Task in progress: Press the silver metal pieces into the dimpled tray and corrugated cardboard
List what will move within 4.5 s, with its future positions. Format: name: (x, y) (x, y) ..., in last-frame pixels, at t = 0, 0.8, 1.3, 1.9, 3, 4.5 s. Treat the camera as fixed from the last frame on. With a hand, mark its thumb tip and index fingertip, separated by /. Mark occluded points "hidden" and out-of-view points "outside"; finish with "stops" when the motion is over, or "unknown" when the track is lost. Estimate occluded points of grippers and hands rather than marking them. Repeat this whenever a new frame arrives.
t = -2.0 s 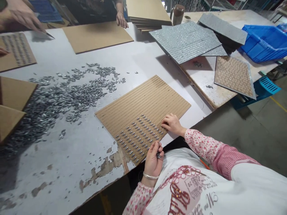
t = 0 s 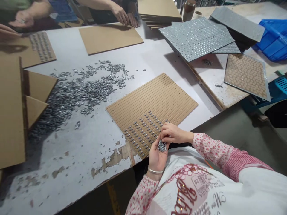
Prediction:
handful of silver metal pieces: (162, 146) (160, 149) (160, 150) (159, 145) (162, 145) (170, 147)
left hand: (159, 139)/(160, 134) (159, 139)/(160, 139) (159, 138)/(159, 138) (157, 139)/(159, 133) (159, 138)/(161, 132) (171, 140)/(172, 138)
right hand: (162, 141)/(162, 141) (163, 119)/(165, 119) (162, 118)/(165, 119) (161, 119)/(163, 120) (163, 140)/(162, 137) (175, 122)/(177, 122)

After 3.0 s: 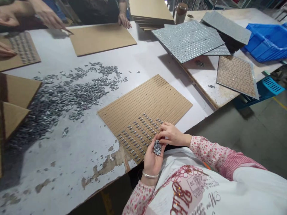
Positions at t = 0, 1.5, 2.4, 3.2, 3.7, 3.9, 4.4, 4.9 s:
handful of silver metal pieces: (157, 148) (166, 150) (163, 153) (163, 153) (164, 151) (165, 152) (164, 148) (165, 153)
left hand: (154, 141)/(156, 135) (167, 142)/(168, 140) (163, 142)/(162, 141) (164, 141)/(164, 141) (166, 142)/(166, 141) (166, 142)/(166, 140) (165, 140)/(166, 138) (167, 142)/(166, 140)
right hand: (158, 143)/(157, 140) (170, 124)/(173, 124) (167, 128)/(169, 128) (172, 125)/(171, 126) (170, 124)/(170, 124) (170, 123)/(170, 123) (169, 131)/(169, 132) (173, 119)/(175, 120)

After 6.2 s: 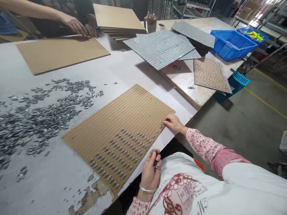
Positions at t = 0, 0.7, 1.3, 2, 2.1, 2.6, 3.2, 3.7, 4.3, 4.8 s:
handful of silver metal pieces: (156, 164) (155, 161) (155, 162) (156, 162) (156, 161) (156, 160) (158, 162) (158, 164) (161, 152) (159, 153)
left hand: (155, 152)/(156, 150) (154, 148)/(154, 149) (155, 151)/(156, 150) (156, 150)/(156, 148) (156, 149)/(156, 148) (156, 150)/(156, 145) (159, 151)/(158, 149) (159, 150)/(158, 150) (161, 140)/(161, 141) (159, 145)/(160, 140)
right hand: (164, 122)/(165, 123) (158, 150)/(157, 148) (167, 118)/(168, 119) (165, 120)/(166, 120) (162, 129)/(162, 128) (164, 121)/(163, 122) (168, 115)/(168, 116) (172, 111)/(170, 109) (165, 138)/(163, 136) (169, 120)/(169, 120)

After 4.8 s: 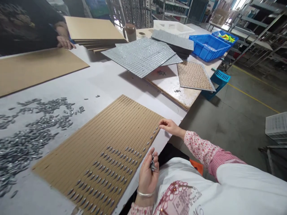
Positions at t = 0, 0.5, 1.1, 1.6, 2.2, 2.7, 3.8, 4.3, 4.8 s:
handful of silver metal pieces: (153, 164) (154, 167) (153, 164) (153, 165) (155, 169) (152, 178) (154, 200) (152, 204) (153, 201)
left hand: (152, 155)/(153, 150) (153, 159)/(154, 155) (151, 158)/(152, 150) (151, 157)/(152, 153) (154, 157)/(155, 155) (152, 166)/(152, 166) (158, 201)/(162, 199) (157, 206)/(160, 203) (156, 204)/(160, 201)
right hand: (159, 128)/(159, 128) (162, 120)/(162, 121) (157, 135)/(157, 134) (153, 158)/(154, 156) (154, 156)/(156, 154) (151, 163)/(153, 162) (141, 181)/(127, 188) (134, 192)/(122, 198) (136, 195)/(124, 194)

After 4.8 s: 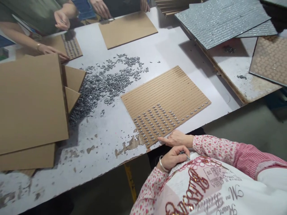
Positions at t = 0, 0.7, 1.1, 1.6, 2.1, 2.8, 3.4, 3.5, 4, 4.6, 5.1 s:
handful of silver metal pieces: (184, 154) (183, 151) (183, 150) (183, 148) (183, 147) (182, 145) (181, 144) (182, 143) (182, 140) (183, 134) (181, 137)
small oval silver metal piece: hidden hidden hidden hidden hidden hidden hidden hidden hidden (187, 129) (209, 100)
left hand: (188, 157)/(188, 157) (188, 154)/(187, 155) (187, 152)/(187, 154) (186, 150)/(186, 152) (185, 148)/(185, 151) (185, 144)/(185, 147) (183, 143)/(183, 146) (183, 142)/(183, 146) (184, 140)/(184, 143) (185, 129)/(185, 132) (183, 130)/(183, 130)
right hand: (166, 144)/(159, 138) (172, 139)/(166, 132) (176, 135)/(171, 128) (181, 131)/(177, 122) (187, 126)/(184, 117) (193, 119)/(193, 110) (200, 113)/(200, 104) (201, 112)/(201, 104) (205, 107)/(207, 100) (189, 132)/(185, 130) (209, 98)/(208, 101)

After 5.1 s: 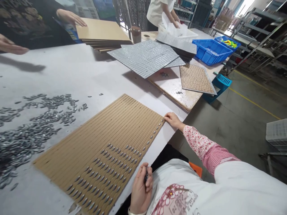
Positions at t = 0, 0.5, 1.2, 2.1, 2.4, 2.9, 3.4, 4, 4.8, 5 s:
handful of silver metal pieces: (146, 176) (146, 177) (144, 178) (144, 180) stops
right hand: (164, 117)/(165, 119) (165, 116)/(165, 117) (151, 144)/(152, 143) (143, 154)/(143, 152) (140, 157)/(142, 154) (139, 154)/(140, 152) (136, 152)/(138, 150) (134, 150)/(135, 148) (130, 149)/(132, 147) (130, 149)/(132, 147)

